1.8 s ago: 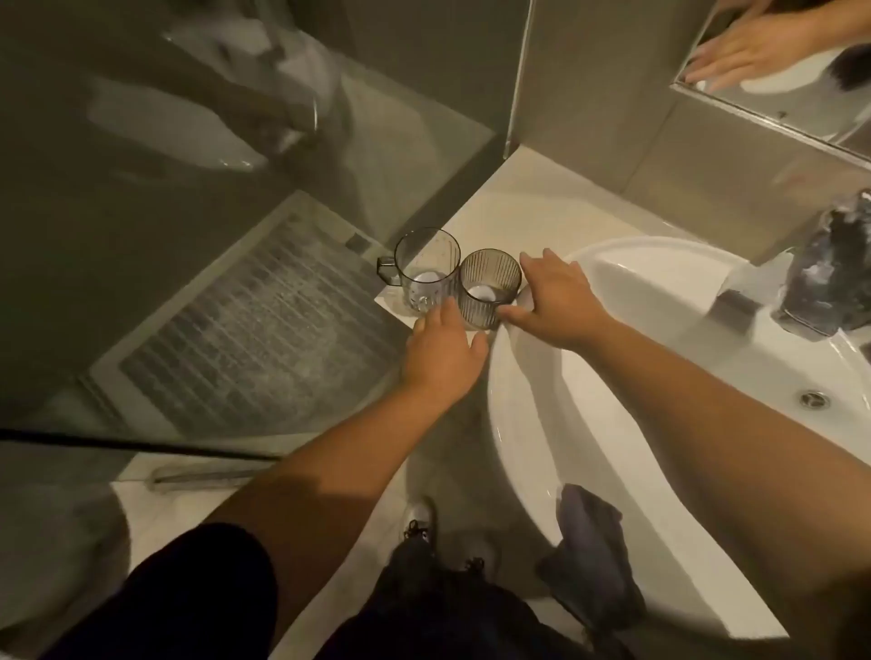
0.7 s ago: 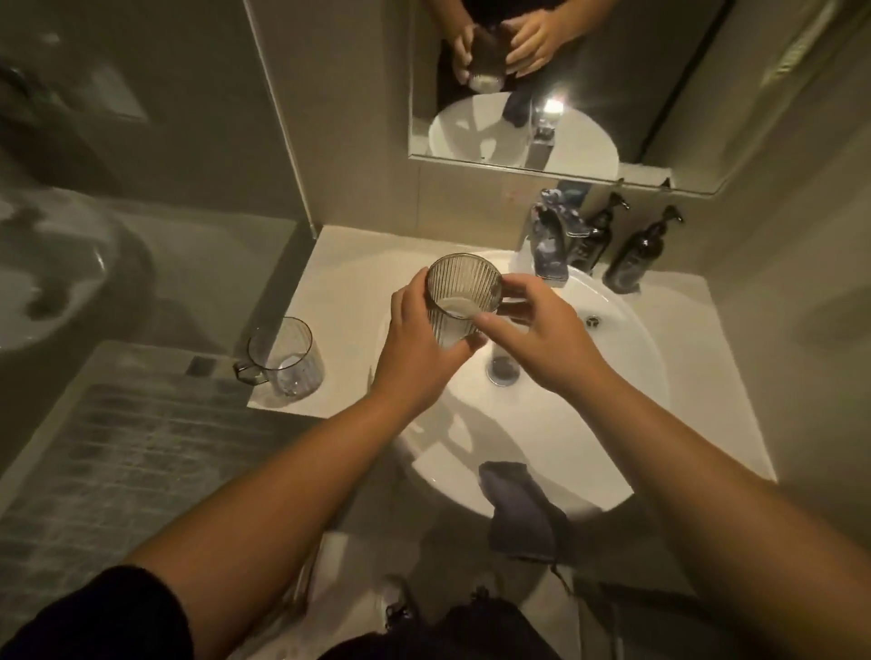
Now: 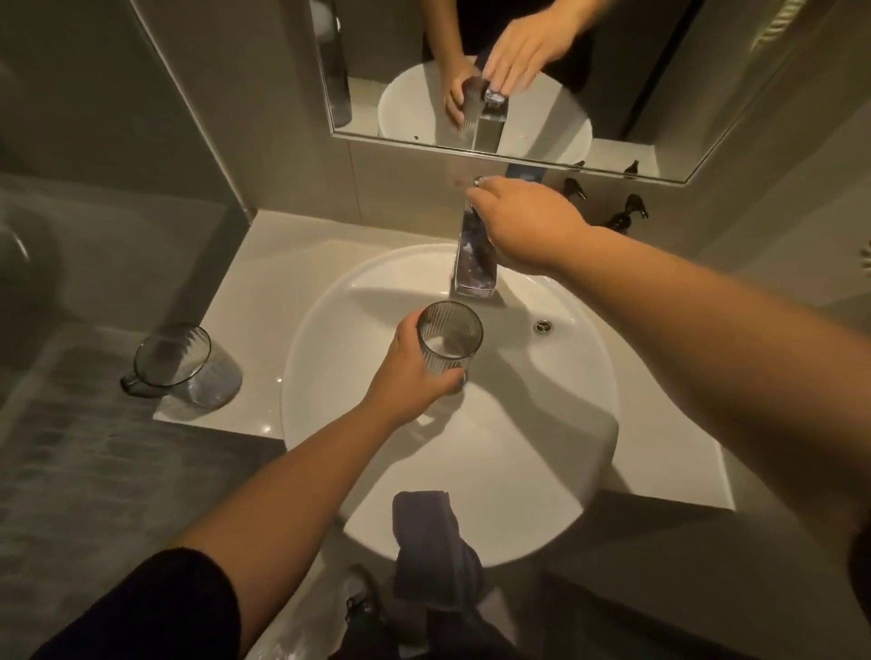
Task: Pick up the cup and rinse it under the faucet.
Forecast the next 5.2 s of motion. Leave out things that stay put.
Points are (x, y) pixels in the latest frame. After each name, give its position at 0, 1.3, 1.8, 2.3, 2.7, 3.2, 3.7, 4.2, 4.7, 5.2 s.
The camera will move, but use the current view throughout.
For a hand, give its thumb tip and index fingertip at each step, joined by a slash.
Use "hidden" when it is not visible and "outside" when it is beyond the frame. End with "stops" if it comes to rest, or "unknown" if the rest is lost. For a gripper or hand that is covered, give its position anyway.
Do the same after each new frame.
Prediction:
ribbed smoky glass tumbler: (449, 339) (461, 341) (456, 348) (456, 354) (460, 358) (461, 360) (464, 356) (450, 367) (418, 354) (265, 276)
chrome faucet lever: (482, 186) (482, 193) (496, 189) (496, 189) (496, 189) (496, 189) (495, 191) (495, 213) stops
left hand: (465, 371)/(424, 312) (468, 358)/(443, 308) (457, 346)/(450, 324) (450, 341)/(458, 333) (438, 334)/(468, 338) (460, 327)/(472, 345) (464, 331)/(472, 349) (441, 347)/(457, 364) (419, 345)/(419, 333) (270, 313)/(246, 253)
right hand: (490, 231)/(478, 192) (489, 202)/(473, 176) (494, 323)/(483, 332) (480, 330)/(455, 342) (477, 332)/(453, 353) (471, 328)/(468, 349) (520, 220)/(487, 172) (520, 272)/(531, 217) (428, 323)/(416, 338) (280, 306)/(277, 243)

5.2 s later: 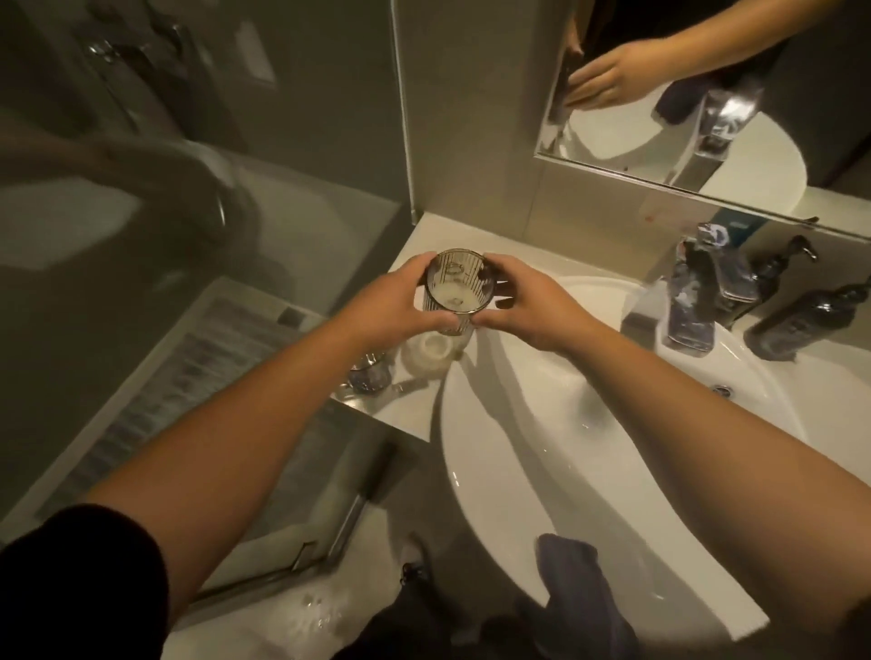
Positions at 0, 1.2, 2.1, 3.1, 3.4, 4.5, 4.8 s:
ribbed smoky glass tumbler: (459, 287) (430, 304) stops
clear glass mug with handle: (367, 373) (367, 373) (360, 325) (615, 370) (642, 374) (639, 384) (644, 386)
chrome faucet lever: (732, 271) (732, 271) (732, 271) (716, 244) (714, 236) (733, 244) (733, 244)
left hand: (461, 326)/(442, 261) (365, 326)/(346, 294) (337, 351)/(336, 359) (588, 370)/(582, 391) (609, 381)/(605, 402) stops
right hand: (470, 321)/(476, 258) (417, 343)/(424, 299) (366, 352)/(384, 293) (707, 291)/(700, 271) (734, 266)/(698, 254) (755, 336)/(782, 267) (652, 424)/(676, 357)

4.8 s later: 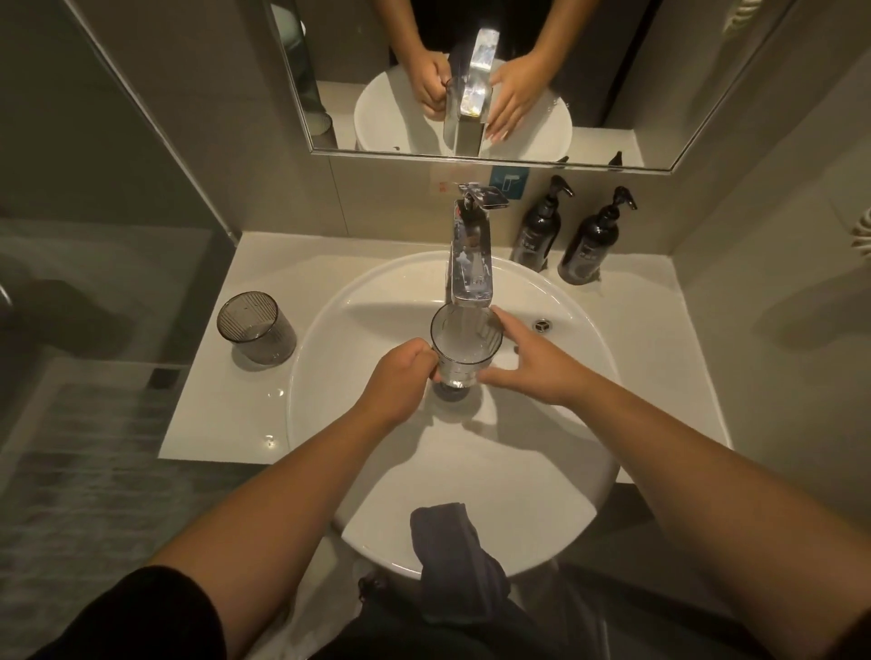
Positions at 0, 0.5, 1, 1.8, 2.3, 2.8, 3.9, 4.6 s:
clear glass mug with handle: (464, 344) (455, 350) (464, 358) (471, 359) (472, 364) (464, 363) (441, 393) (223, 397)
left hand: (431, 355)/(433, 376) (417, 337)/(416, 349) (427, 334)/(423, 347) (458, 345)/(480, 361) (459, 322)/(483, 346) (462, 342)/(480, 356) (446, 382)/(407, 353) (235, 445)/(181, 372)
right hand: (475, 377)/(486, 309) (454, 349)/(469, 325) (464, 369)/(474, 344) (453, 391)/(485, 342) (461, 378)/(471, 327) (518, 263)/(504, 268) (445, 381)/(441, 391) (232, 452)/(231, 360)

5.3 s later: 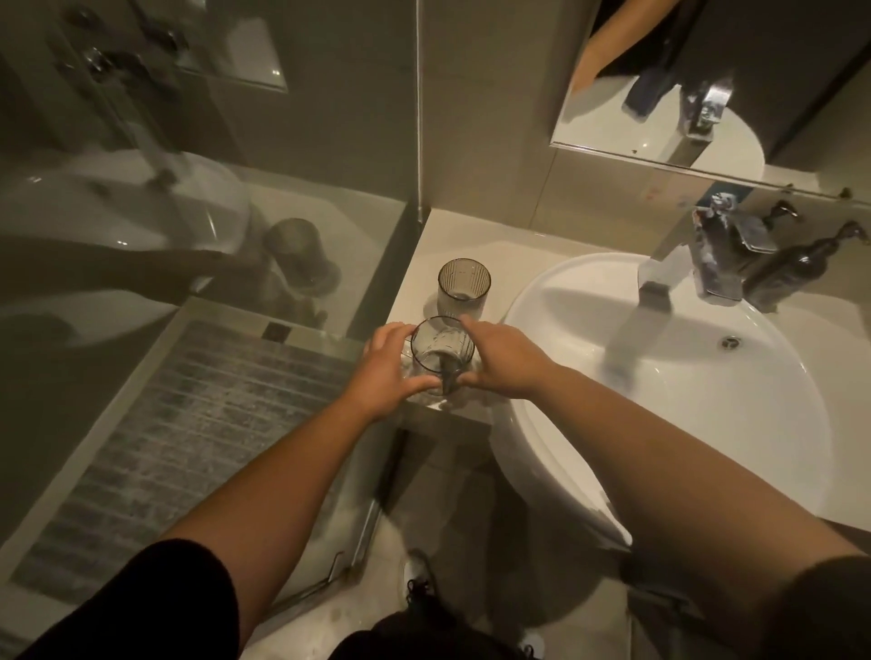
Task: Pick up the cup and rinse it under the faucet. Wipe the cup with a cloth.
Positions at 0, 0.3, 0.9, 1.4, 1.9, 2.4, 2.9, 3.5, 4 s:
clear glass mug with handle: (442, 352) (445, 359) (445, 359) (445, 359) (445, 359) (440, 358) (448, 351) (482, 344) (591, 333)
dark purple-gray cloth: (654, 536) (654, 536) (654, 536) (648, 530) (639, 442) (448, 342) (443, 377) (492, 375) (640, 382)
left hand: (438, 385)/(411, 329) (463, 364)/(443, 323) (586, 481)/(548, 491) (582, 479)/(550, 487) (537, 490)/(534, 467) (444, 393)/(389, 317) (436, 386)/(417, 325) (434, 286)/(484, 310) (539, 257)/(579, 279)
right hand: (454, 383)/(457, 319) (518, 381)/(524, 334) (638, 618)/(647, 518) (654, 561)/(644, 531) (668, 447)/(649, 440) (460, 349)/(458, 338) (445, 402)/(439, 377) (506, 408)/(494, 379) (622, 426)/(610, 362)

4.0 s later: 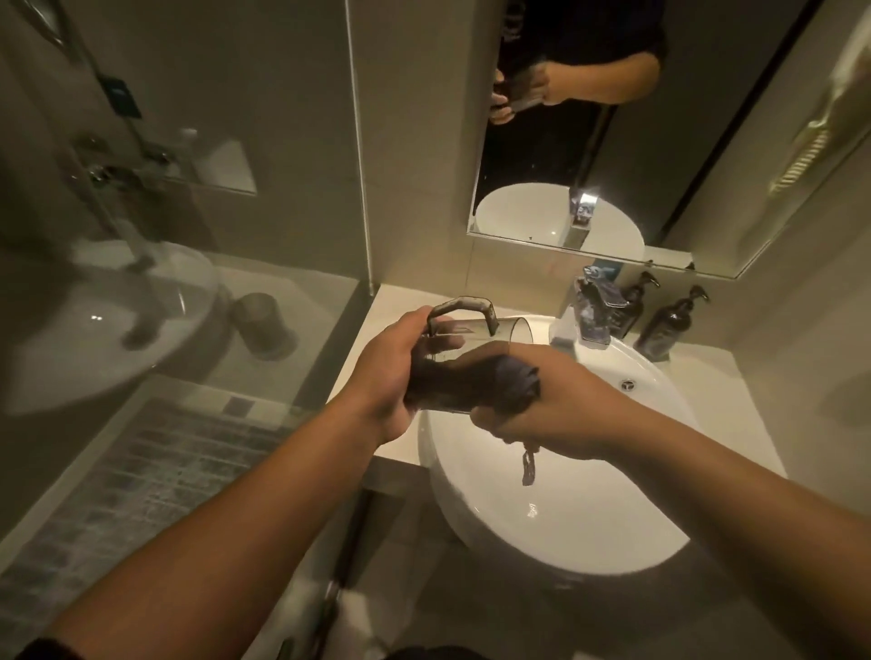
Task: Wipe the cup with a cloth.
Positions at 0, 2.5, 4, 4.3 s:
clear glass mug with handle: (470, 362) (519, 357) (539, 363) (550, 349)
dark purple-gray cloth: (483, 385) (516, 399) (542, 406) (577, 388)
left hand: (428, 308)/(458, 323) (476, 277)/(515, 287) (496, 275)/(537, 295) (493, 262)/(532, 265)
right hand: (474, 419)/(459, 371) (511, 453)/(475, 375) (542, 458)/(494, 403) (530, 423)/(532, 376)

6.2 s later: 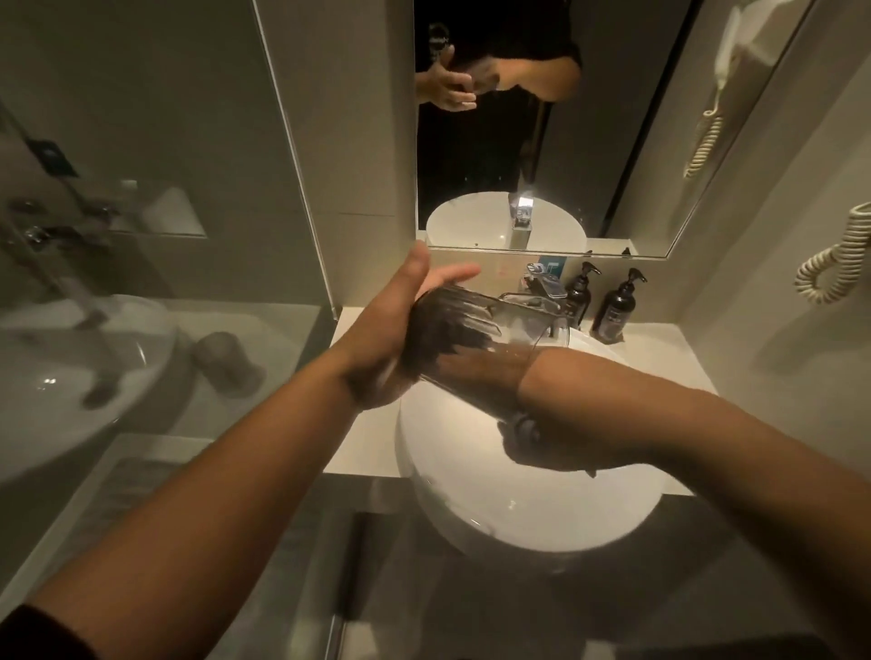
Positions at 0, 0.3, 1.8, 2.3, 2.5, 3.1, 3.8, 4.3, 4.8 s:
clear glass mug with handle: (486, 351) (498, 356) (516, 437) (489, 353) (481, 347) (468, 343) (482, 333) (486, 323) (501, 332)
dark purple-gray cloth: (476, 384) (495, 393) (561, 437) (535, 302) (504, 312) (491, 340) (537, 333) (534, 316) (564, 336)
left hand: (428, 240)/(485, 270) (454, 276)/(489, 285) (542, 413)/(536, 405) (451, 293)/(500, 315) (445, 295)/(500, 301) (435, 288)/(494, 302) (443, 278)/(485, 301) (499, 269)/(478, 257) (461, 289)/(494, 285)
right hand: (506, 435)/(463, 427) (500, 448)/(467, 417) (584, 449)/(545, 440) (521, 353)/(515, 287) (464, 406)/(478, 294) (446, 402)/(476, 311) (516, 332)/(541, 271) (487, 360)/(527, 281) (552, 327)/(566, 267)

